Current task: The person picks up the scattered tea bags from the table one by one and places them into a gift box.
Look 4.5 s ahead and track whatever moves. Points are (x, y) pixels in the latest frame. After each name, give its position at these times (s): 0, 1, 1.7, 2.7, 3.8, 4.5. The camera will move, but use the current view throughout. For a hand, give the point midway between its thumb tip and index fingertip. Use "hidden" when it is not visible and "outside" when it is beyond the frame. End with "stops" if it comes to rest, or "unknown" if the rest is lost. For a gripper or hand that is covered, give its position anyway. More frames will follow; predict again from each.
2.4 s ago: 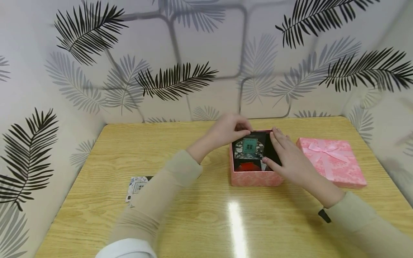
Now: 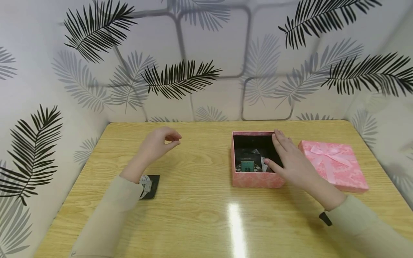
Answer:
white and black tea bag: (146, 186) (146, 186) (146, 186) (145, 183) (163, 169) (180, 151)
left hand: (184, 140) (157, 158) (155, 168) (156, 174) (167, 157) (185, 141)

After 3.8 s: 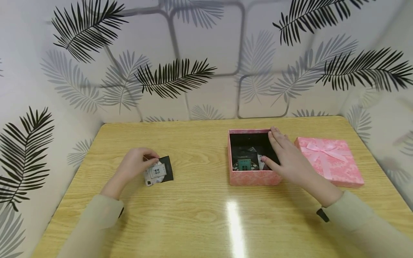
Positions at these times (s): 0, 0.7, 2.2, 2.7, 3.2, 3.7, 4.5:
white and black tea bag: (159, 171) (175, 152) (248, 144) (248, 150) (245, 163) stops
left hand: (163, 157) (181, 141) (249, 130) (251, 136) (251, 139) (248, 139) (292, 145)

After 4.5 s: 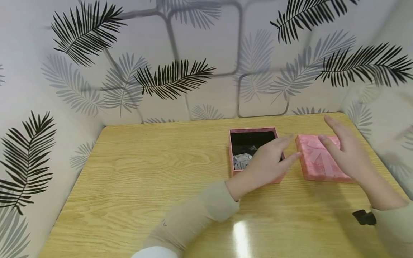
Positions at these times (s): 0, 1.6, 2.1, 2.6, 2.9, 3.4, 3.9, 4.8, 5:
pink gift box lid with bow: (328, 158) (331, 158) (332, 160) (347, 151) (349, 140) (319, 130) (281, 130) (261, 143) (260, 144)
left hand: (292, 143) (304, 154) (306, 157) (315, 150) (315, 143) (287, 137) (254, 137) (237, 151) (236, 152)

